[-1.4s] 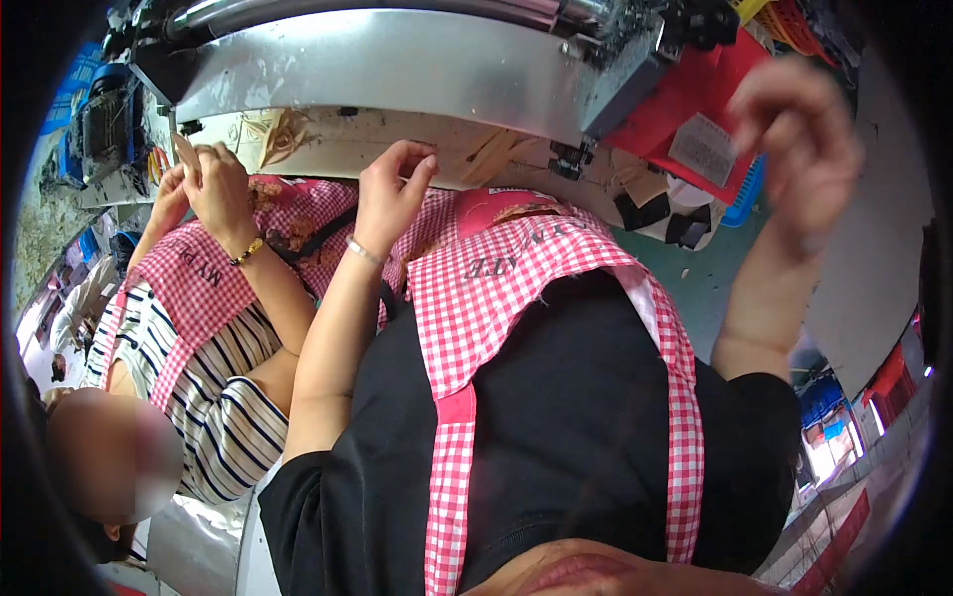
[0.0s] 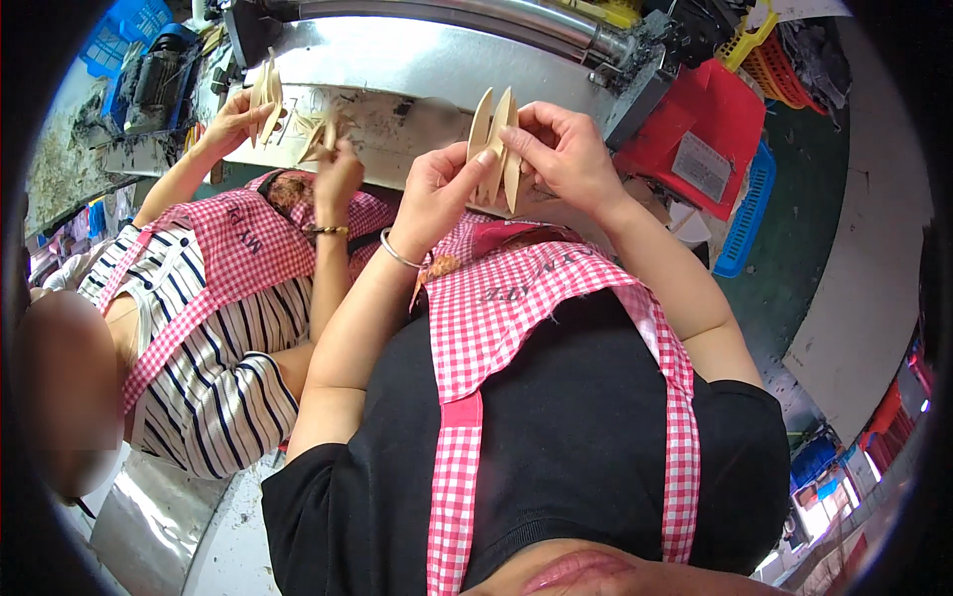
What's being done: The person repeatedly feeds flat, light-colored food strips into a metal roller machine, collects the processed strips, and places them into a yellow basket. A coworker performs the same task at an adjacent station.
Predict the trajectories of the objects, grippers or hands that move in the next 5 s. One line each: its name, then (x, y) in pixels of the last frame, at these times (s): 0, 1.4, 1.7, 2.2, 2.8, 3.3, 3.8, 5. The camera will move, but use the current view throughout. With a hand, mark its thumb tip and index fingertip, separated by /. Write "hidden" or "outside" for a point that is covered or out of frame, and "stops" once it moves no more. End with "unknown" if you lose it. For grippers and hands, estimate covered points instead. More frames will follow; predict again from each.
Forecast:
bunch of pale pointed strips: (493, 145) (482, 110) (484, 69) (504, 49) hidden hidden hidden hidden
bunch of pale pointed strips: hidden hidden hidden hidden hidden (476, 163) (502, 136) (511, 102)
left hand: (490, 157)/(502, 164) (481, 109)/(493, 118) (491, 69)/(499, 77) (475, 58)/(505, 71) (491, 127)/(500, 141) (464, 170)/(461, 159) (508, 144)/(521, 153) (502, 101)/(512, 116)
right hand: (503, 135)/(505, 133) (526, 96)/(537, 72) (504, 12)/(485, 3) (501, 101)/(500, 86) (522, 182)/(512, 166) (500, 198)/(493, 194) (508, 124)/(510, 104) (503, 159)/(502, 151)

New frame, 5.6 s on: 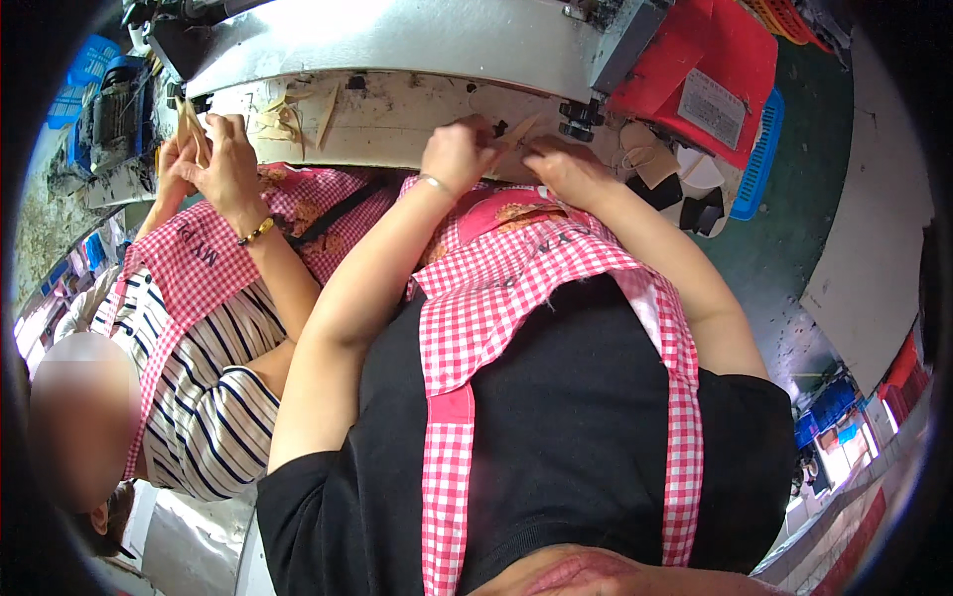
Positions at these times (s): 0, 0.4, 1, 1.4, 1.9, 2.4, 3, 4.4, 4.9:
bunch of pale pointed strips: (514, 137) (499, 135) (457, 95) (456, 77) (435, 66) (447, 6) (461, 27) hidden hidden
left hand: (497, 142)/(486, 132) (490, 141)/(485, 133) (468, 103)/(484, 95) (468, 85)/(492, 82) (451, 75)/(487, 89) (463, 13)/(488, 20) (441, 44)/(475, 57) outside outside
right hand: (536, 174)/(526, 165) (544, 168)/(538, 154) (478, 81)/(485, 79) (460, 53)/(458, 23) outside outside (474, 103)/(465, 83) outside outside

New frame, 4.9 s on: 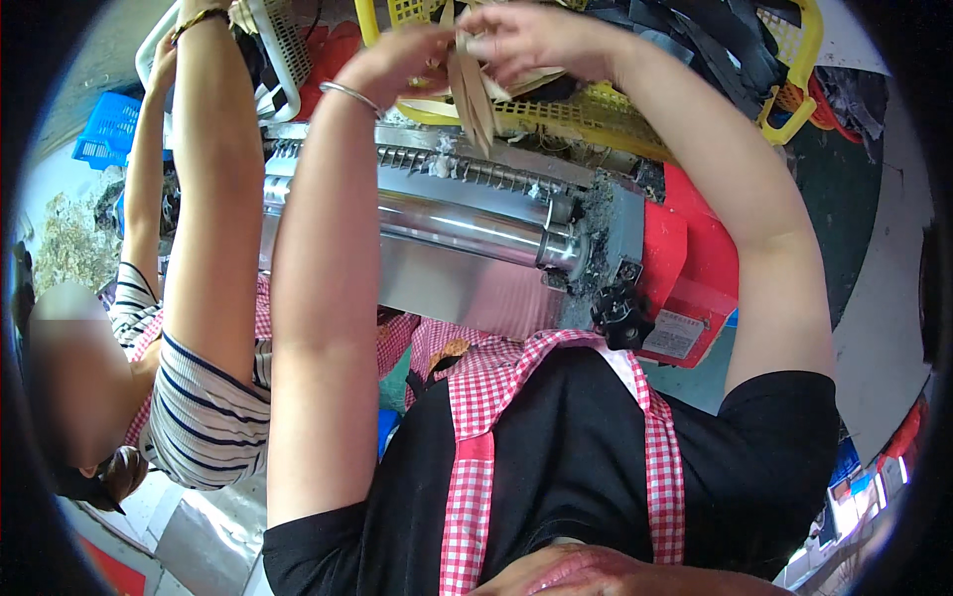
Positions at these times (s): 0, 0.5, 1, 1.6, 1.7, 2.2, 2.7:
yellow plastic basket: (593, 67) (593, 67) (588, 73) (580, 65) (575, 65) (575, 49) (563, 14)
left hand: (451, 35)/(451, 46) (429, 45)/(418, 33) (366, 25)/(362, 25) (369, 18)/(371, 7) (372, 17)/(374, 4) (377, 22)/(375, 4) (348, 10)/outside
right hand: (464, 48)/(453, 44) (534, 126)/(517, 117) (568, 8)/outside (522, 146)/(529, 145) (518, 141)/(520, 148) (595, 136)/(581, 94) (736, 101)/(735, 72)

